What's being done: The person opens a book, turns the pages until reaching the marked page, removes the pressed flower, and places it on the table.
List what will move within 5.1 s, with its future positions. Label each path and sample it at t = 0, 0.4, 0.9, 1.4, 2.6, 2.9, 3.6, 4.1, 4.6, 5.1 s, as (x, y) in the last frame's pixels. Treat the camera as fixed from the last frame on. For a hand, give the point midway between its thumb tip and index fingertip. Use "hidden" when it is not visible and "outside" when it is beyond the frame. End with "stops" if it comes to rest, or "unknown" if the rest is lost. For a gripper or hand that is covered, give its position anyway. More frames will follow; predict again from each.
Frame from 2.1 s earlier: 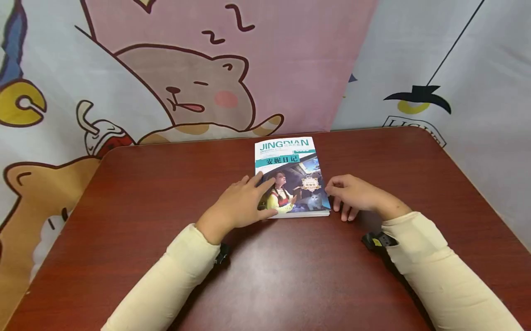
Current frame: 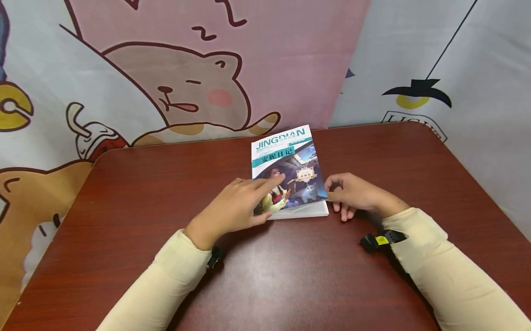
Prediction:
paperback book with teal and white illustrated cover: (288, 173) (286, 173) (286, 174) (285, 174) (262, 176) stops
left hand: (283, 196) (281, 191) (279, 182) (272, 183) (235, 195) (241, 199) (287, 203) (289, 204) unknown

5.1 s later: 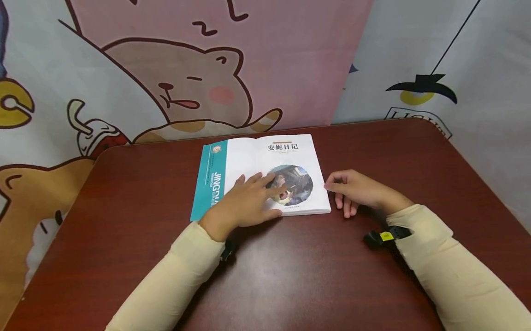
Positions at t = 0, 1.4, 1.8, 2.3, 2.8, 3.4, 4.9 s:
left hand: (290, 201) (293, 194) (294, 185) (285, 188) (279, 185) (274, 184) (290, 199)

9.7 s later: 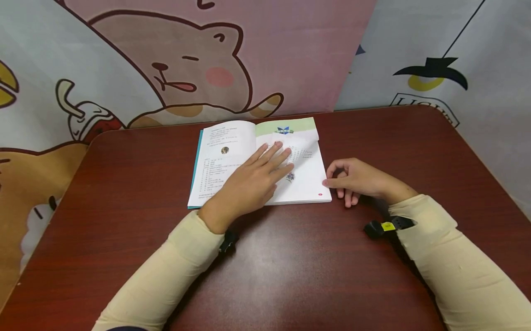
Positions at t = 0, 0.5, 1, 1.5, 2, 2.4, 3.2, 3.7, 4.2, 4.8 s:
left hand: (290, 175) (284, 175) (276, 172) (273, 174) (279, 177) (289, 188) (291, 189) (293, 191) (292, 189) (288, 190)

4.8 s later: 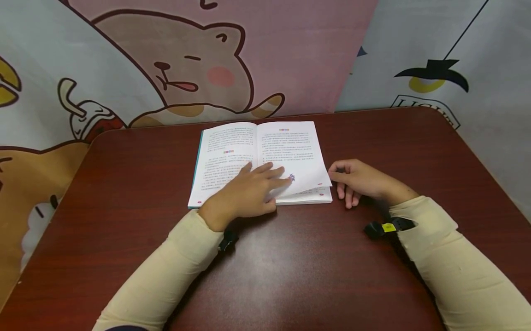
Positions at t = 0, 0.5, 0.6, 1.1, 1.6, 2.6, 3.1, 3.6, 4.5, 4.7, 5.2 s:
left hand: (289, 190) (290, 186) (290, 186) (294, 173) (294, 177) (283, 177) (280, 173) (276, 172) (273, 172) (274, 174) (291, 187)

